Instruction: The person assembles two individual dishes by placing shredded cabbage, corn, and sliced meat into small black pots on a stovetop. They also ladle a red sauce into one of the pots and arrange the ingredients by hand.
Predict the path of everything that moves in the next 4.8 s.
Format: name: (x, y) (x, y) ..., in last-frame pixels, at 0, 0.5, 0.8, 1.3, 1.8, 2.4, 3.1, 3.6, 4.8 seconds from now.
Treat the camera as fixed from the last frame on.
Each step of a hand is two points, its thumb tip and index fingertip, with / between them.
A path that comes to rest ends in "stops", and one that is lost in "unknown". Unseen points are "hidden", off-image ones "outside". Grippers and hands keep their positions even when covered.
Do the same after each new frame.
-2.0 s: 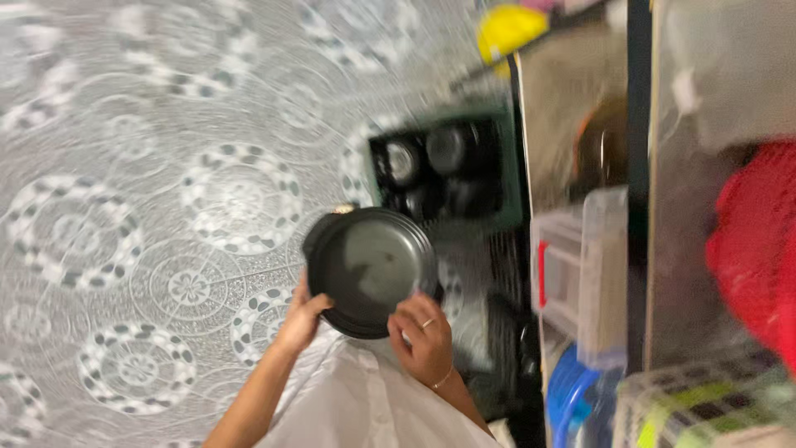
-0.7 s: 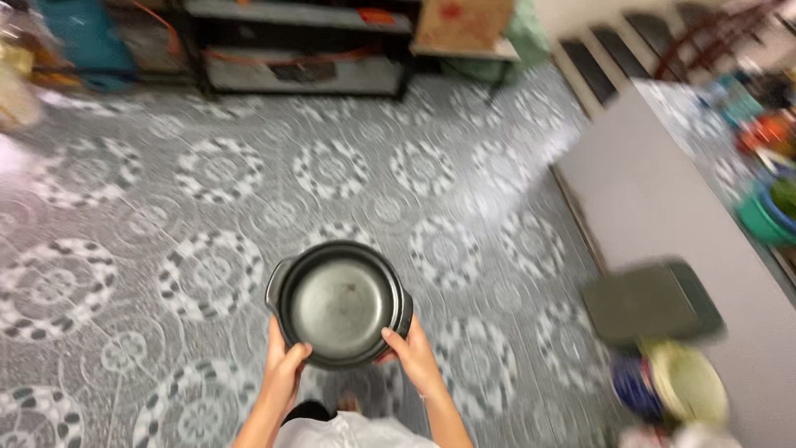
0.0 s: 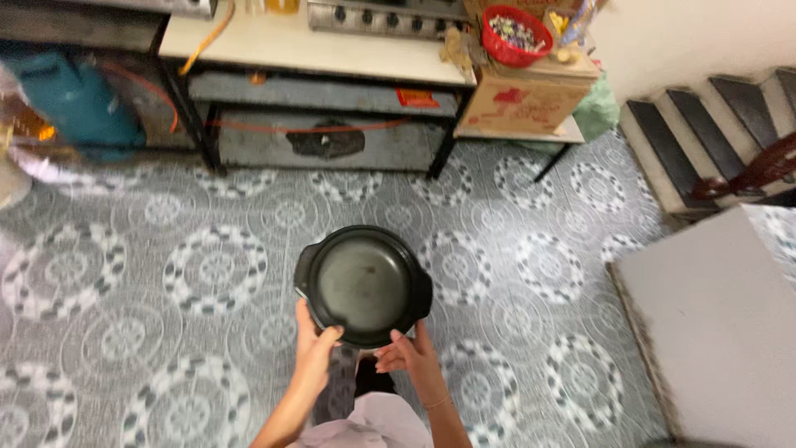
small black two-handled pot: (363, 285) (335, 80) (342, 10) outside outside stops
left hand: (337, 325)/(310, 288) (326, 156)/(300, 143) (332, 81)/(313, 69) (306, 58)/(302, 57) (307, 44)/(310, 44) outside outside outside (295, 2)/(294, 5)
right hand: (398, 328)/(407, 306) (366, 137)/(367, 130) (366, 71)/(369, 68) (356, 12)/(356, 15) (357, 10)/(360, 14) (356, 13)/(359, 10) (375, 58)/(370, 62) outside outside

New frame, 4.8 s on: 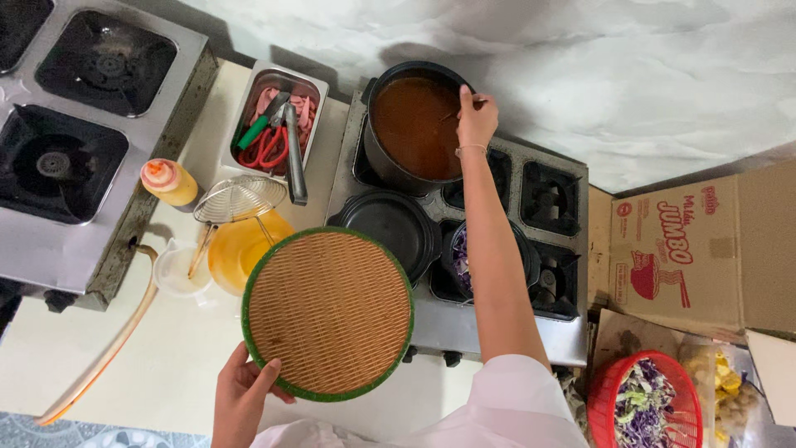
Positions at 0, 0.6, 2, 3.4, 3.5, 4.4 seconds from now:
round woven tray with green rim: (327, 314) (296, 289) (216, 359) stops
metal ladle: (458, 111) (467, 135) (449, 154) (471, 146) (472, 153) (465, 164)
left hand: (277, 358)/(279, 338) (237, 355)/(238, 343) (154, 370)/(147, 361) (301, 342)/(305, 331) (308, 335)/(312, 324) (300, 353)/(307, 339)
right hand: (465, 87)/(468, 96) (460, 129)/(463, 137) (476, 133)/(460, 143) (508, 149)/(493, 144) (511, 154)/(493, 150) (554, 158)/(523, 159)

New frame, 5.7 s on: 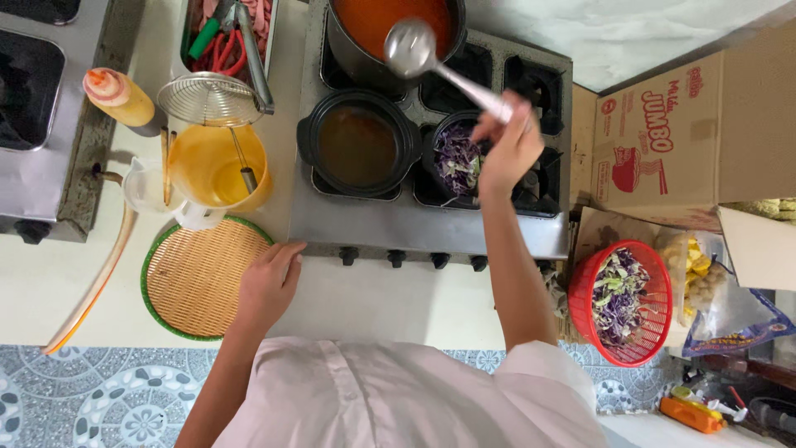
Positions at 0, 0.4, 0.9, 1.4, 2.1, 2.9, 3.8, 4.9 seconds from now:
metal ladle: (445, 73) (437, 21) (434, 58) (432, 95) (409, 117) (430, 64) (403, 147) (436, 60)
right hand: (523, 109)/(500, 99) (462, 55)/(457, 42) (509, 49)/(482, 52) (531, 82)/(499, 85) (462, 167)/(447, 160) (501, 64)/(478, 63) (446, 186)/(437, 176) (516, 60)/(490, 59)

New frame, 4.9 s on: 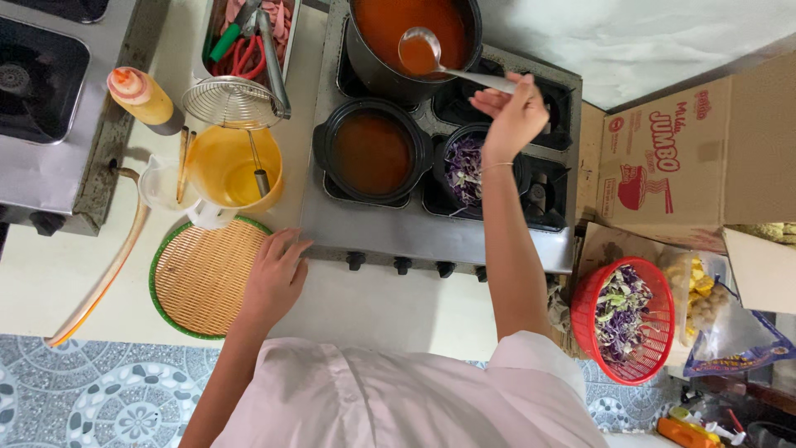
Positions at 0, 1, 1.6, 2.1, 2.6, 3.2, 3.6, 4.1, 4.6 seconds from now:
metal ladle: (453, 72) (420, 137) (443, 63) (453, 68) (416, 161) (459, 50) (443, 58) (460, 55) (449, 62)
right hand: (532, 76)/(505, 74) (455, 195)/(451, 186) (475, 90)/(470, 80) (541, 76)/(517, 72) (478, 182)/(461, 175) (482, 112)/(480, 99) (486, 82)/(477, 73) (535, 58)/(515, 53) (486, 74)/(474, 69)

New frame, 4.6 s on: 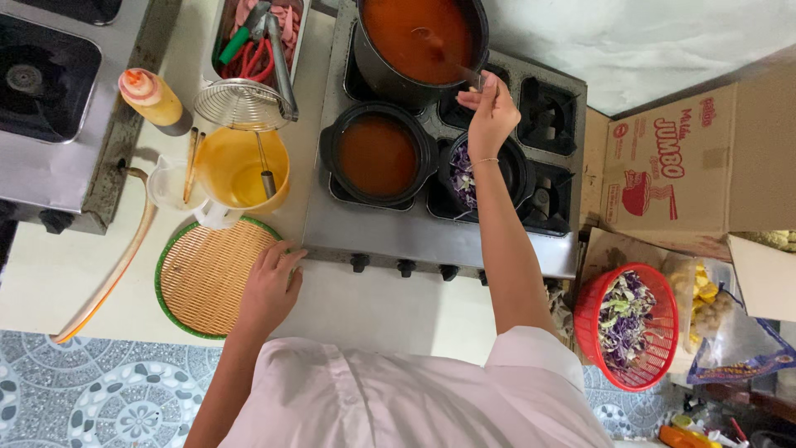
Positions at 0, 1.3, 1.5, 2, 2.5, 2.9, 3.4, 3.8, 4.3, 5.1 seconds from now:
round woven tray with green rim: (220, 275) (220, 275) (220, 275) (220, 275) (220, 275) (220, 275) (229, 277) (237, 326) (400, 15) (398, 24)
metal ladle: (455, 65) (524, 189) (521, 190) (516, 189) (465, 58) (449, 82) (434, 81) (436, 79) hidden hidden
left hand: (300, 272)/(302, 252) (313, 287)/(319, 269) (321, 285)/(327, 267) (315, 283)/(321, 265) (293, 279)/(294, 261) (202, 325)/(158, 330) (206, 325)/(201, 323) (159, 379)/(158, 351) (349, 60)/(347, 49) (367, 38)/(365, 37)
right hand: (493, 78)/(480, 72) (591, 209)/(569, 204) (550, 231)/(545, 224) (524, 222)/(529, 218) (517, 86)/(505, 75) (475, 73)/(465, 73) (456, 76)/(451, 74) (444, 97)/(454, 70) (473, 258)/(474, 241) (435, 362)/(432, 346)

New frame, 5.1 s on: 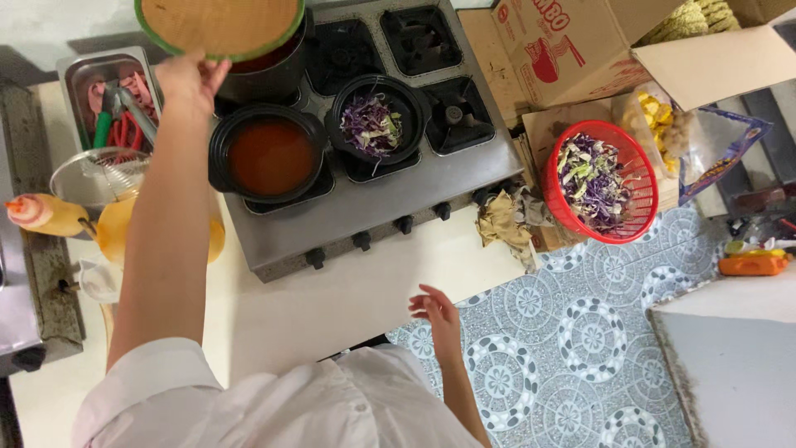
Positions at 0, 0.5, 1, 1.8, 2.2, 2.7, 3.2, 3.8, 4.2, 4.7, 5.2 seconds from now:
round woven tray with green rim: (220, 15) (232, 18) hidden hidden hidden hidden hidden (231, 43) stops
handful of shredded cabbage: hidden hidden hidden (571, 209) (601, 205) (641, 166) (407, 69) (264, 136) (258, 142) (256, 155) (256, 155)
left hand: (201, 43)/(200, 43) (228, 56)/(222, 50) (438, 169)/(437, 163) (509, 234)/(511, 229) (502, 232)/(505, 227) (430, 243)/(434, 239) (343, 257)/(348, 250) (297, 271)/(302, 261) (298, 269)/(302, 260) (300, 272)/(305, 263) (371, 249)/(377, 244)
right hand: (427, 298)/(419, 285) (423, 315)/(415, 304) (548, 234)/(550, 227) (557, 222)/(551, 208) (590, 212)/(596, 193) (627, 170)/(632, 153) (421, 75)/(408, 51) (275, 113)/(267, 101) (276, 125)/(262, 105) (280, 115)/(262, 91) (563, 132)/(566, 123)

